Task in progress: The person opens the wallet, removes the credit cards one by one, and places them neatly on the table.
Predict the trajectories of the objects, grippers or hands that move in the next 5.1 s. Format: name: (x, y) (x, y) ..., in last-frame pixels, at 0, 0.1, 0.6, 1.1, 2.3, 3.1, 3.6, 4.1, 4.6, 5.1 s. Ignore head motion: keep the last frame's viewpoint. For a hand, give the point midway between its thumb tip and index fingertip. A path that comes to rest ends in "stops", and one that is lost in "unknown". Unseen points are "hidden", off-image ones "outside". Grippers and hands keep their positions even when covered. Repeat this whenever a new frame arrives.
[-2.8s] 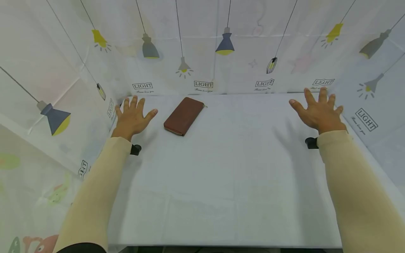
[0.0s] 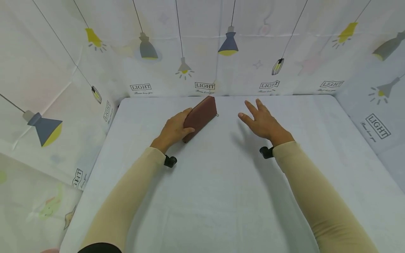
brown zip wallet: (199, 119) (202, 120) (215, 127) (222, 134) (229, 139) stops
left hand: (198, 119) (200, 120) (211, 128) (218, 133) (222, 139) stops

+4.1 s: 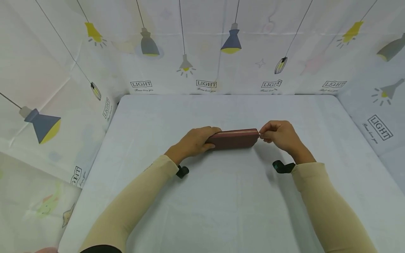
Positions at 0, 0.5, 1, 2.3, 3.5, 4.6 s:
right hand: (264, 134) (265, 129) (261, 127) (243, 129) (229, 129) (218, 128)

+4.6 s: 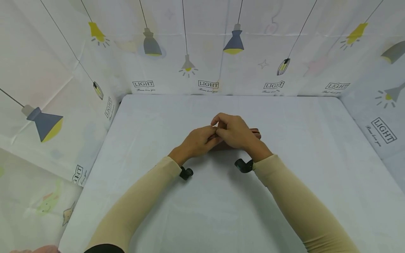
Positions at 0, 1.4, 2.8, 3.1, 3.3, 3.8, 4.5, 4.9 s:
left hand: (223, 139) (222, 129) (205, 136) (204, 138) stops
right hand: (220, 129) (232, 134) stops

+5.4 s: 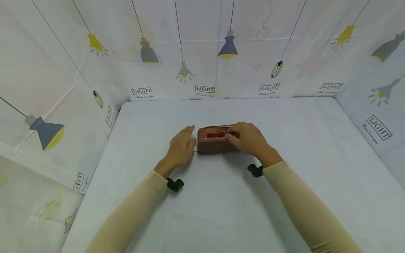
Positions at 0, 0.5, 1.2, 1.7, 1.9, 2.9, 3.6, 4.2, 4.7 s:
left hand: (201, 132) (213, 132) (213, 134) unknown

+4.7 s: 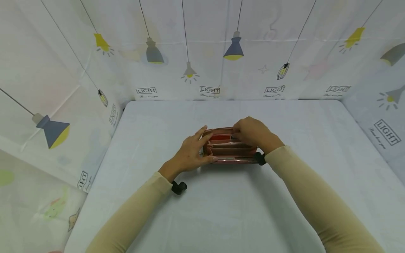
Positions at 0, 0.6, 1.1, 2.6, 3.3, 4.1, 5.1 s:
red VIP card: hidden hidden hidden (230, 126) (242, 118) (280, 110) (292, 122)
right hand: (239, 137) (236, 136) (239, 135) (245, 128) (257, 117) (295, 107) (302, 115)

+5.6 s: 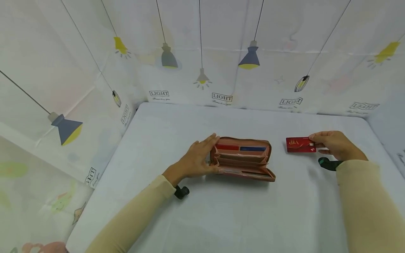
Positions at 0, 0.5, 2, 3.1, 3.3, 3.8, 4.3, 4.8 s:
right hand: (311, 137) (308, 140) (264, 145) (243, 148) (242, 148) (242, 145) (244, 146) (243, 149)

